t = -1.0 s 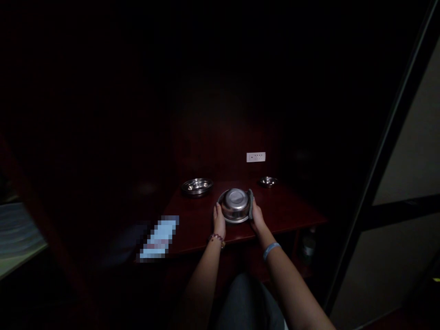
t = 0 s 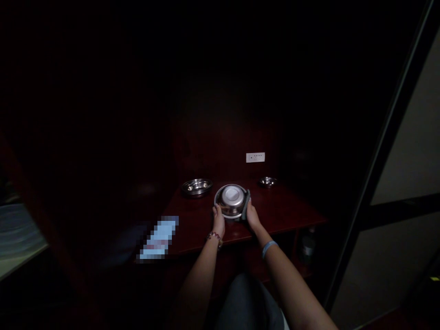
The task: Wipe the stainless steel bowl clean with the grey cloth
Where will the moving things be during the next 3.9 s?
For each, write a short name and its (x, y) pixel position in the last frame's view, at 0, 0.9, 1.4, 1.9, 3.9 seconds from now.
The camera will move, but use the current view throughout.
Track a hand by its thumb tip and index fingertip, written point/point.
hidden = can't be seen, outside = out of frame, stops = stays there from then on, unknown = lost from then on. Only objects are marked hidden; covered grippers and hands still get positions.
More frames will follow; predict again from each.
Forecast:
left hand: (217, 205)/(215, 203) (217, 207)/(221, 204) (222, 204)/(225, 202) (225, 203)/(231, 204) (212, 206)/(218, 203)

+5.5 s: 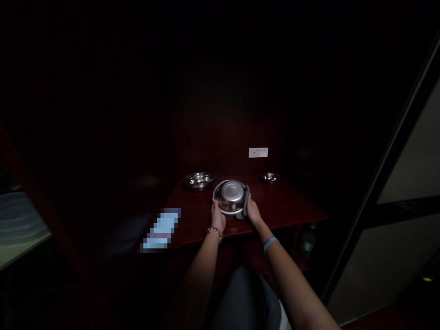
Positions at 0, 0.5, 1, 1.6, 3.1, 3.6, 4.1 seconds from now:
left hand: (214, 199)/(221, 195) (223, 197)/(231, 198) (216, 199)/(223, 195) (218, 199)/(223, 198) (217, 199)/(223, 195) (213, 202)/(220, 200) unknown

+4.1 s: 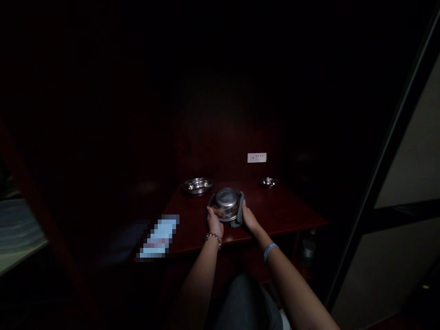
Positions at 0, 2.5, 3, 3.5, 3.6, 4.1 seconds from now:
stainless steel bowl: (225, 204) (231, 207) (228, 206) (232, 200) stops
grey cloth: (240, 211) (247, 208) (244, 209) (246, 206) stops
right hand: (243, 200)/(232, 206) (251, 199)/(241, 201) (247, 199)/(237, 205) (249, 198)/(237, 201) (249, 199)/(238, 201) (251, 199)/(241, 201)

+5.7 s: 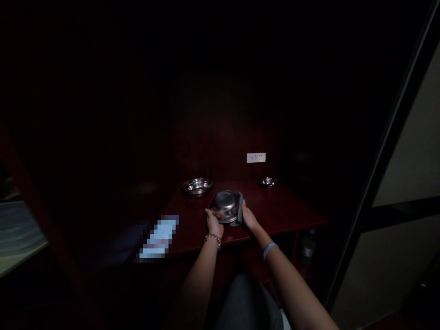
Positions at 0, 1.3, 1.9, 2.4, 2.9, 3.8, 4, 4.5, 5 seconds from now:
stainless steel bowl: (225, 206) (234, 207) (229, 205) (233, 202) (235, 197) (235, 198) (235, 200) (234, 205) (232, 204)
grey cloth: (239, 210) (250, 206) (244, 206) (248, 204) (249, 204) (249, 205) (250, 205) (249, 207) (247, 207)
left hand: (207, 209)/(216, 204) (215, 205)/(222, 203) (211, 208)/(218, 205) (217, 204)/(224, 200) (226, 202)/(234, 202) unknown
right hand: (243, 201)/(232, 209) (252, 199)/(241, 200) (248, 199)/(237, 202) (252, 199)/(242, 198) (252, 199)/(240, 200) (253, 199)/(241, 200) (253, 199)/(242, 200) (252, 199)/(241, 201) (251, 199)/(240, 205)

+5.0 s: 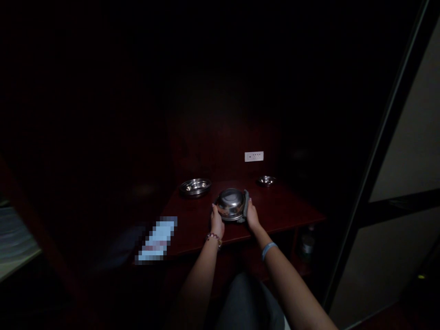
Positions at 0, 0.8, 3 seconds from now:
left hand: (214, 204)/(221, 201) (225, 202)/(233, 203) (218, 207)/(222, 204)

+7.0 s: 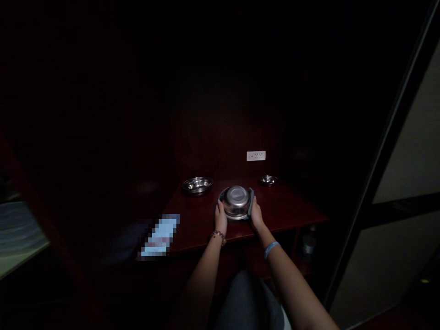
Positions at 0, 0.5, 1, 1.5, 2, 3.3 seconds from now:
stainless steel bowl: (236, 202) (243, 200) (241, 198) (236, 205) (228, 206) (223, 203)

